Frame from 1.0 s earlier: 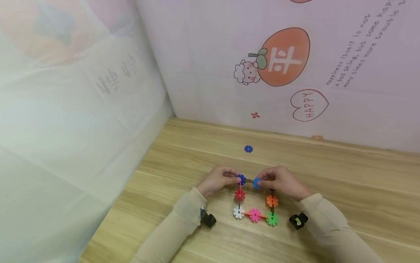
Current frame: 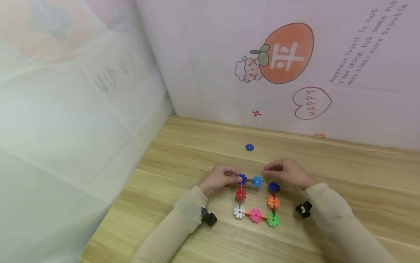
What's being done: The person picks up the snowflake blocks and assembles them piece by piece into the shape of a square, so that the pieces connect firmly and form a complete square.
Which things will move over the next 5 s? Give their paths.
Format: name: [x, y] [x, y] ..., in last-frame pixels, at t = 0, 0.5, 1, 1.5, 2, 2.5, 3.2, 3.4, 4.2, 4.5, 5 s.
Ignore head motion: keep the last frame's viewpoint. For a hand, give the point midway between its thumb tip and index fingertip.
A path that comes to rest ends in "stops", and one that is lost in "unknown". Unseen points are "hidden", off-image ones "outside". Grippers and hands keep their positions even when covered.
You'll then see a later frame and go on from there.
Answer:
dark blue snowflake block: [249, 148] [249, 148] [250, 148] [260, 155] [270, 169] [270, 182] [269, 184] stops
right hand: [268, 172] [263, 152] [254, 148] [263, 157] [275, 171] [275, 185] [270, 186] [270, 186] [270, 188] [272, 186] [282, 187]

